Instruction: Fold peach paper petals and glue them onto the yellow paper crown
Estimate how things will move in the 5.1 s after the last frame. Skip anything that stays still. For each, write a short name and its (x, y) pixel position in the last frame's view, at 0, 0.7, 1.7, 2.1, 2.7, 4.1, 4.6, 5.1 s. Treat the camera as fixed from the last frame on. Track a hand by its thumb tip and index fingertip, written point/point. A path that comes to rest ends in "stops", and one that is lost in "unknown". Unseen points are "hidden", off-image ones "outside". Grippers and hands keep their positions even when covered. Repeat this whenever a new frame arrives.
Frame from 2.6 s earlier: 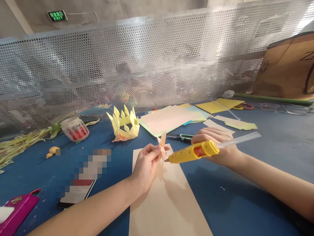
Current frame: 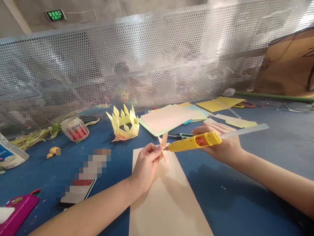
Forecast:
yellow hot glue gun: (198, 141) (198, 144) (224, 101) (226, 108) (231, 126) stops
folded peach paper petals: (164, 147) (164, 148) (161, 147) (165, 147) (170, 148) (173, 153) (175, 159) (176, 158)
left hand: (166, 145)/(157, 156) (167, 146)/(158, 156) (163, 144)/(154, 156) (167, 145)/(160, 153) (172, 146)/(165, 151) (170, 152)/(173, 151) (175, 159)/(179, 156) (174, 158)/(179, 147)
right hand: (194, 134)/(195, 136) (193, 138)/(195, 139) (218, 112)/(228, 113) unknown

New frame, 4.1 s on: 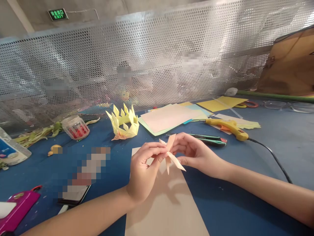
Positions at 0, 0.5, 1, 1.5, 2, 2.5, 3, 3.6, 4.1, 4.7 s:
folded peach paper petals: (170, 153) (172, 158) (172, 158) (175, 159) (177, 159) (176, 161) (173, 160) (174, 163) stops
left hand: (167, 151)/(170, 151) (171, 159)/(175, 156) (170, 158)/(174, 147) (170, 161)/(179, 153) (174, 164)/(179, 158) (173, 160)/(177, 165) (170, 158)/(173, 162) (172, 162)/(176, 165) (173, 162)/(177, 165) (172, 160)/(174, 163)
right hand: (176, 161)/(171, 146) (179, 161)/(175, 150) (177, 160)/(175, 152) (177, 158)/(178, 157) (176, 161)/(178, 159) (178, 161)/(178, 162) (178, 163)/(174, 162) (177, 164)/(172, 165) (177, 164)/(178, 168) (176, 161)/(176, 163)

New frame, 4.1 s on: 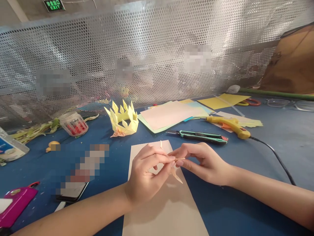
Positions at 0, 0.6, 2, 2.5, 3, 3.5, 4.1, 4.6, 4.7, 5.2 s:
folded peach paper petals: (174, 164) (173, 163) (173, 156) (171, 157) (169, 151) (168, 154) (168, 153) (168, 152) (166, 152) (165, 153)
left hand: (173, 161)/(178, 164) (172, 159)/(174, 162) (176, 156)/(169, 155) (169, 153)/(169, 155) (173, 155)/(170, 151) (170, 159)/(166, 153) (169, 159)/(172, 154) (168, 158)/(170, 156) (167, 157)/(169, 157) (166, 158)/(168, 161)
right hand: (177, 162)/(178, 167) (176, 160)/(176, 162) (175, 143)/(172, 139) (172, 154)/(177, 154) (174, 153)/(180, 156) (174, 155)/(172, 160) (174, 159)/(166, 158) (170, 156)/(169, 155) (168, 156)/(169, 154) (166, 161)/(166, 154)

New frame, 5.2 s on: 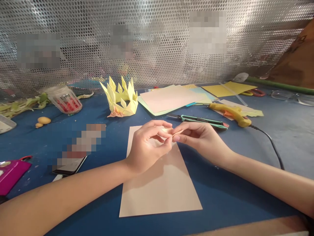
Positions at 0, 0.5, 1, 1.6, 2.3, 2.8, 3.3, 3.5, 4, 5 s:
folded peach paper petals: (171, 133) (168, 128) (169, 124) (172, 125) (173, 125) (176, 125) (174, 127) (170, 127) (170, 127) (179, 138)
left hand: (170, 139)/(173, 141) (173, 135)/(172, 134) (170, 128)/(167, 128) (176, 132)/(176, 135) (174, 131)/(172, 133) (174, 132)/(174, 135) (169, 135)/(169, 139) (168, 134)/(166, 140) (172, 129)/(169, 139) (182, 140)/(176, 148)
right hand: (172, 141)/(171, 135) (173, 135)/(173, 133) (174, 133)/(171, 126) (176, 133)/(173, 131) (176, 133)/(173, 132) (180, 135)/(174, 135) (177, 138)/(170, 138) (176, 138)/(171, 140) (178, 139)/(172, 139) (186, 149)/(176, 152)

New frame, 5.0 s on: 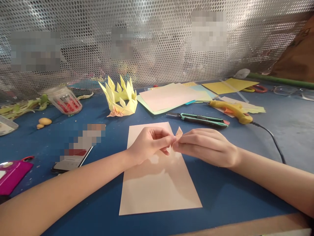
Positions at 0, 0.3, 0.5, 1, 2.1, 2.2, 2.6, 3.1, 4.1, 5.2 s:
folded peach paper petals: (178, 136) (178, 136) (179, 134) (180, 134) (175, 133) (171, 136) (174, 131) (171, 135) (169, 129) (170, 134)
left hand: (181, 137)/(175, 146) (180, 137)/(173, 147) (179, 136)/(174, 146) (180, 137)/(176, 146) (178, 131)/(169, 144) (174, 128)/(170, 142) (178, 140)/(176, 137) (175, 137)/(174, 137) (170, 134)/(174, 136) (178, 139)/(178, 144)
right hand: (184, 147)/(174, 149) (189, 150)/(174, 153) (188, 147)/(172, 151) (190, 144)/(175, 147) (182, 145)/(169, 145) (181, 144)/(169, 144) (181, 138)/(177, 141) (181, 133)/(175, 138) (177, 136)/(175, 134) (177, 137)/(180, 137)

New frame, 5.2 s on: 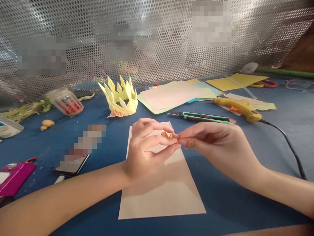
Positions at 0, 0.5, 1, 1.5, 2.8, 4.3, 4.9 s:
folded peach paper petals: (169, 136) (171, 135) (172, 134) (171, 134) (168, 128) (177, 133) (174, 135)
left hand: (178, 141)/(178, 147) (171, 135)/(173, 140) (174, 138)/(177, 141) (172, 136)/(175, 143) (163, 129)/(166, 127) (177, 140)/(175, 135) (174, 133)/(174, 132)
right hand: (177, 139)/(180, 139) (178, 139)/(178, 137) (179, 138)/(190, 138) (178, 135)/(196, 134) (179, 125)/(190, 127) (177, 136)/(175, 135) (182, 132)/(173, 138)

